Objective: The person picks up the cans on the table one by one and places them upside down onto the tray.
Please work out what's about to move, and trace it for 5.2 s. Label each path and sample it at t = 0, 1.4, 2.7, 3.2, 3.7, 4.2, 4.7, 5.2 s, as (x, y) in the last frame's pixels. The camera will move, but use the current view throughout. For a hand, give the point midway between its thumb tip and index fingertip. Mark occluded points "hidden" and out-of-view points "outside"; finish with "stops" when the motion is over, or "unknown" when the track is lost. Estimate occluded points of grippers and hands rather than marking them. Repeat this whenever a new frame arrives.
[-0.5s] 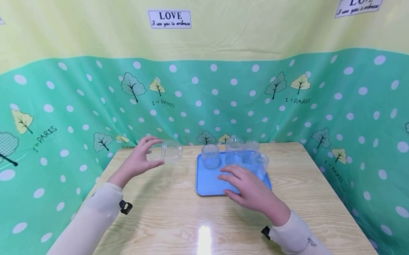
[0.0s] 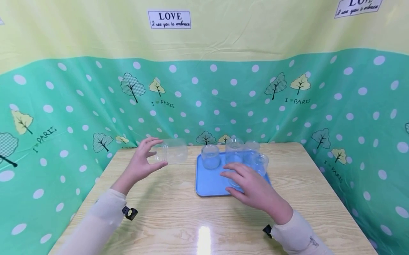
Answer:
clear plastic jar: (173, 152) (186, 159) (203, 174) (206, 177) (208, 179) stops
left hand: (162, 153) (171, 163) (185, 177) (188, 180) (191, 181) stops

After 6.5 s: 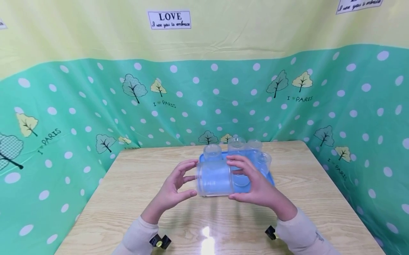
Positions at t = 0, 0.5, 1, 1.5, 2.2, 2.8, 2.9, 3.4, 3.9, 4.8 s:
clear plastic jar: (215, 178) (216, 177) (216, 169) (214, 166) (212, 163) (212, 163) (212, 164) (212, 167) (212, 169) (212, 171)
left hand: (193, 179) (190, 173) (192, 174) (194, 181) (191, 191) (191, 193) stops
right hand: (226, 181) (226, 178) (224, 170) (220, 165) (213, 160) (209, 161) (209, 162) (207, 164) (206, 166) (205, 169)

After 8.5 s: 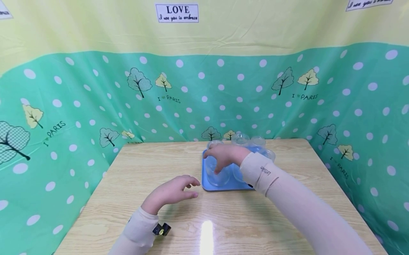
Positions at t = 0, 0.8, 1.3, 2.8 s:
left hand: (196, 191) (197, 189) (198, 187) (202, 180)
right hand: (206, 167) (208, 169) (212, 172) (227, 176)

